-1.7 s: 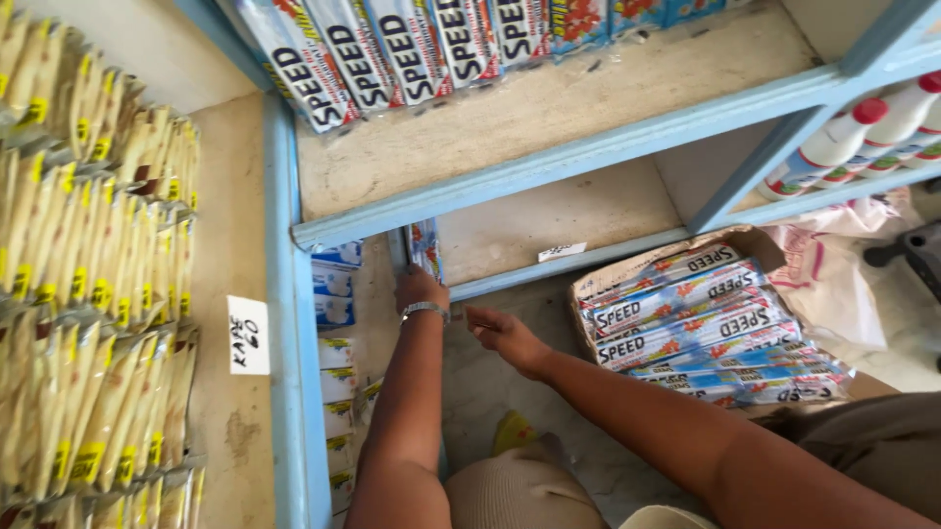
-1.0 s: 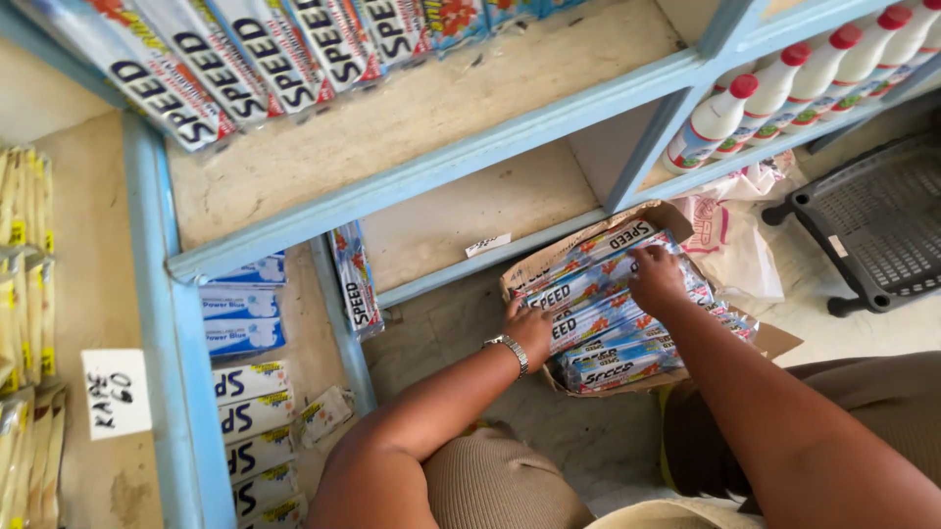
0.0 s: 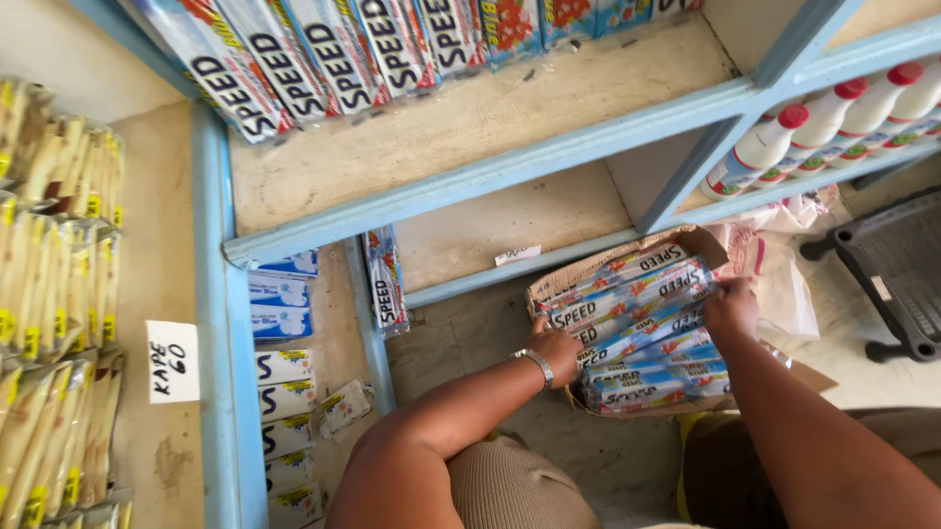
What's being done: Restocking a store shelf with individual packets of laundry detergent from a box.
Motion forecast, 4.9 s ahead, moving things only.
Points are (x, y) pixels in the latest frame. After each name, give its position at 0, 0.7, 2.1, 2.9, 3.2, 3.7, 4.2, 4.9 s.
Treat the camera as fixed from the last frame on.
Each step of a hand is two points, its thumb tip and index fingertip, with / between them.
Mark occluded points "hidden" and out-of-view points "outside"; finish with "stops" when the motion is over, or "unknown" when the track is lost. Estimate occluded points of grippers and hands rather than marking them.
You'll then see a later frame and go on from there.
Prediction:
blue Speed detergent packet: (629, 298) (581, 259) (408, 249) (402, 256) (403, 259) stops
left hand: (569, 367)/(573, 360) (489, 256)/(492, 255) (422, 294)/(427, 288) (427, 301)/(432, 308) (428, 299)/(430, 305) (420, 299)/(420, 299) (540, 293)/(533, 287) (592, 393)/(594, 374)
right hand: (721, 287)/(723, 285) (681, 239)/(678, 236) (431, 288)/(427, 246) (432, 287)/(420, 242) (431, 290)/(421, 243) (424, 291)/(424, 246) (565, 290)/(549, 274) (747, 370)/(733, 345)

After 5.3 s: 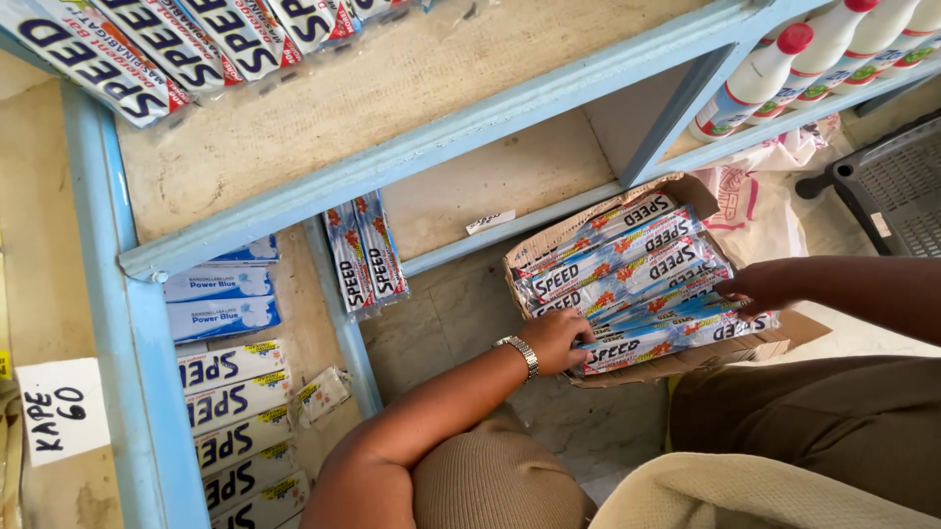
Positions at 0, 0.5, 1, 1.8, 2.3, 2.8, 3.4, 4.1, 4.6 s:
blue Speed detergent packet: (659, 319) (671, 290) (621, 263) (484, 245) (460, 250) (458, 237) (431, 230) (428, 232) (419, 245)
left hand: (587, 358)/(586, 341) (580, 323)/(577, 306) (532, 295)/(537, 281) (461, 338)/(465, 319) (462, 327)/(466, 301) (474, 299)/(474, 282) (439, 276)/(434, 274) (438, 280)/(423, 275) (577, 300)/(573, 294)
right hand: (739, 321)/(723, 302) (750, 265)/(747, 259) (706, 240)/(695, 233) (504, 153)/(518, 133) (446, 193)/(445, 177) (452, 215)/(443, 199) (436, 228)/(423, 199) (442, 224)/(430, 193) (675, 258)/(654, 248)

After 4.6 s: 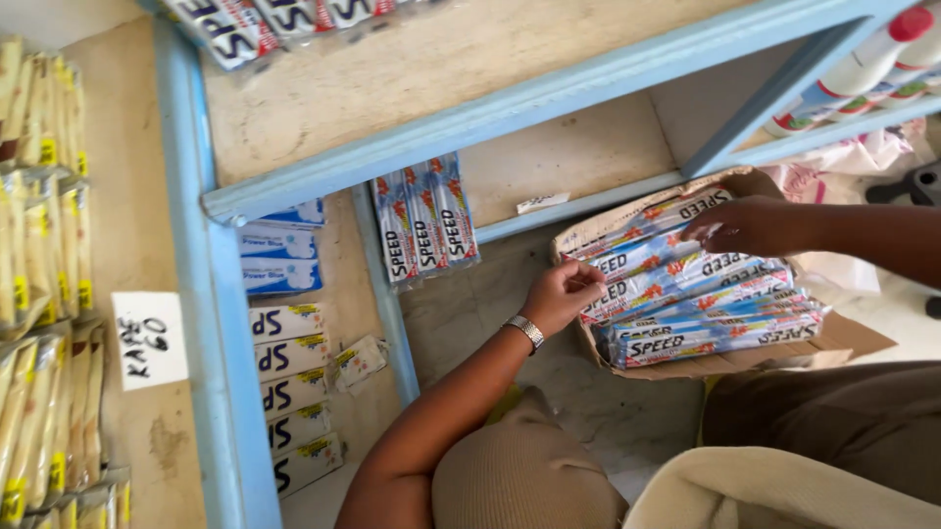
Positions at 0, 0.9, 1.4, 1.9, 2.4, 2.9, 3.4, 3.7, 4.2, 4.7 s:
blue Speed detergent packet: hidden (718, 325) (710, 336) (706, 312) (599, 281) (516, 242) (478, 235) (471, 231) (465, 225) (458, 219)
left hand: (601, 285)/(598, 280) (636, 354)/(639, 325) (626, 359)/(622, 330) (616, 338)/(621, 319) (513, 325)/(527, 318) (461, 316)/(477, 300) (474, 307)/(481, 280) (475, 294)/(479, 273) (481, 272)/(478, 261) (482, 272)/(471, 263)
right hand: (706, 250)/(684, 239) (794, 327)/(801, 303) (784, 325)/(790, 333) (783, 282)/(783, 284) (693, 216)/(700, 210) (573, 147)/(578, 144) (487, 161)/(488, 152) (475, 181)/(481, 166) (473, 209)/(474, 171) (472, 216)/(466, 178)

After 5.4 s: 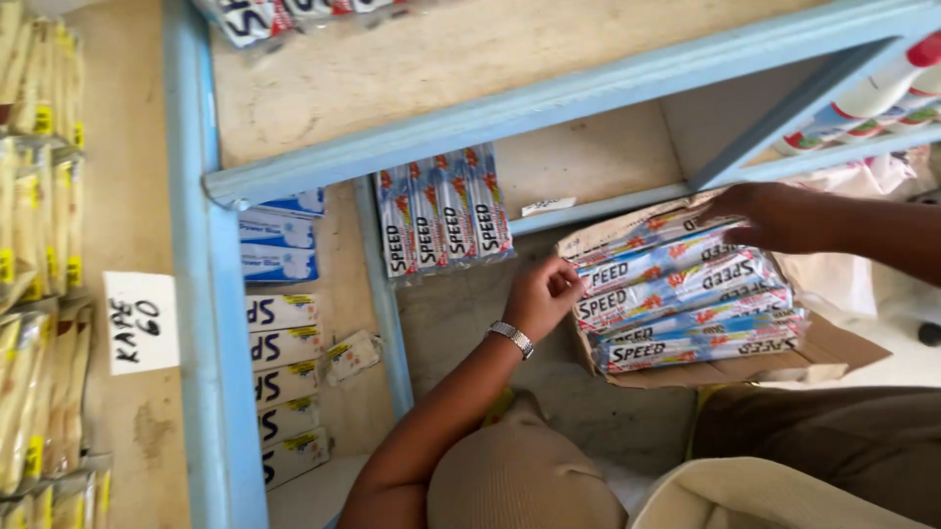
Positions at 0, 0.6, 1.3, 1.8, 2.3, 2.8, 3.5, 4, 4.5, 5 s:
blue Speed detergent packet: hidden (695, 316) (706, 332) (696, 306) (624, 240) (549, 199) (524, 188) stops
left hand: (583, 278)/(567, 282) (613, 356)/(612, 341) (619, 327)/(618, 316) (596, 304)/(605, 302) (514, 273)/(527, 267) (511, 260)/(516, 241) (528, 235)/(519, 223) (531, 228)/(526, 217) (532, 247)/(518, 225) (532, 256)/(530, 239)
right hand: (725, 240)/(700, 220) (787, 329)/(767, 313) (792, 353)/(765, 323) (796, 295)/(777, 295) (732, 201)/(722, 211) (589, 76)/(580, 76) (529, 166)/(525, 144) (532, 181)/(533, 153) (536, 206)/(540, 167) (537, 210)/(541, 170)

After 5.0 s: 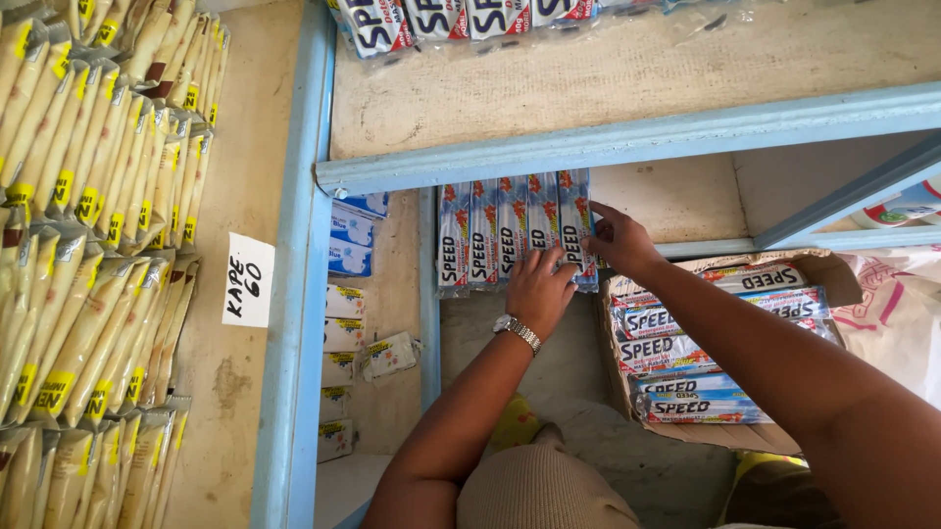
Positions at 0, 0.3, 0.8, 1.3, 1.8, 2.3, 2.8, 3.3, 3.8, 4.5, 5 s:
blue Speed detergent packet: hidden hidden hidden hidden hidden (745, 380) (738, 405) (760, 395) (749, 358) (689, 318) (637, 244)
left hand: (573, 289)/(574, 271) (570, 275)/(585, 261) (571, 274)/(587, 257) (571, 280)/(585, 259) (647, 352)/(662, 343) (646, 395)/(675, 378) (643, 412)/(651, 392) (657, 398)/(657, 382) (653, 385)/(674, 374) (655, 411)/(671, 367) (634, 311)/(631, 281)
right hand: (584, 243)/(592, 204) (581, 241)/(589, 199) (585, 237)/(592, 195) (584, 238)/(590, 197) (730, 290)/(710, 265) (827, 406)/(805, 376) (825, 434)/(797, 395) (842, 396)/(828, 383) (826, 313)/(810, 315) (700, 298)/(688, 297) (643, 262)/(630, 250)

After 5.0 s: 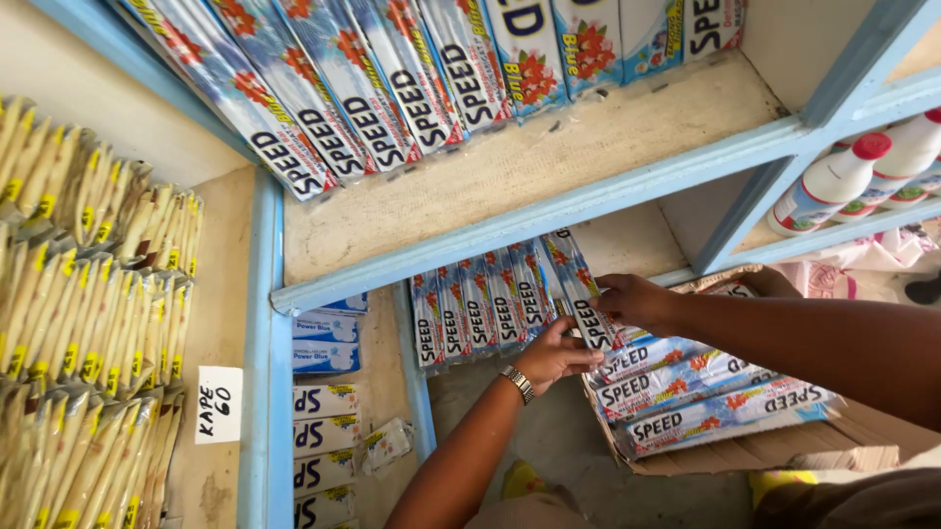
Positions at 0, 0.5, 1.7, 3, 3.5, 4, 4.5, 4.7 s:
blue Speed detergent packet: (578, 289) (552, 269) (556, 270) (553, 278) stops
blue Speed detergent packet: (728, 416) (728, 416) (728, 416) (714, 398) (713, 404) (725, 378) (678, 390) (647, 360)
left hand: (594, 353)/(589, 324) (563, 313)/(565, 301) (610, 351)/(573, 310) (618, 422)/(637, 400) (625, 429)/(637, 414) (638, 404)/(637, 396) (634, 475)/(658, 414) (637, 450)/(646, 405)
right hand: (592, 304)/(581, 294) (561, 269)/(557, 258) (562, 275)/(569, 250) (801, 404)/(755, 355) (800, 418)/(774, 398) (802, 341)/(797, 354) (717, 317)/(709, 318) (660, 312)/(655, 311)

